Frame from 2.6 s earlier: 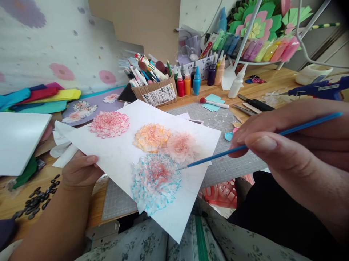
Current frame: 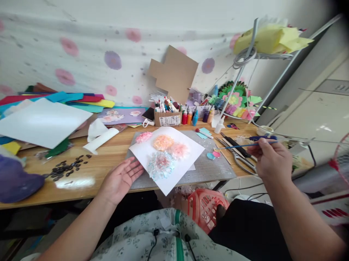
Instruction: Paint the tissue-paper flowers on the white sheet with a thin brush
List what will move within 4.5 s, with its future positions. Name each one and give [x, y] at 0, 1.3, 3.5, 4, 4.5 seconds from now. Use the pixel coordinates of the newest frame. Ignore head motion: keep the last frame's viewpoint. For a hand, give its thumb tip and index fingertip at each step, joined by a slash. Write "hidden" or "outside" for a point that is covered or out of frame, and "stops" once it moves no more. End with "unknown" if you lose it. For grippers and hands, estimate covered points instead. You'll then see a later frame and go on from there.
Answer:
white sheet with tissue-paper flowers: [166, 154] [160, 158] [166, 150] stops
thin blue paintbrush: [246, 145] [255, 148] [257, 133] [238, 142] [218, 151]
crumpled white tissue: [97, 129] [97, 129] [97, 129] [97, 128] [128, 131]
left hand: [131, 163]/[136, 159] [148, 127]/[150, 130] [110, 179]/[110, 187] [101, 135]/[97, 130] [119, 129]/[120, 126]
right hand: [262, 138]/[258, 138] [268, 142]/[269, 146] [264, 158]/[259, 148] unknown

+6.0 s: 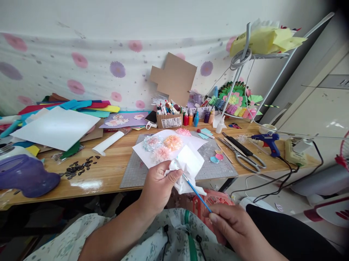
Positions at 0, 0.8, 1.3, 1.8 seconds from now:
thin blue paintbrush: [201, 199] [192, 179] [189, 193] [193, 208]
crumpled white tissue: [187, 168] [187, 167] [181, 176] [167, 207]
left hand: [182, 170]/[181, 167] [182, 168]/[180, 154] [172, 166]/[168, 159] [168, 205]/[169, 207]
right hand: [209, 212]/[209, 230] [202, 194]/[200, 210] [197, 198]/[195, 216] [211, 214]/[219, 226]

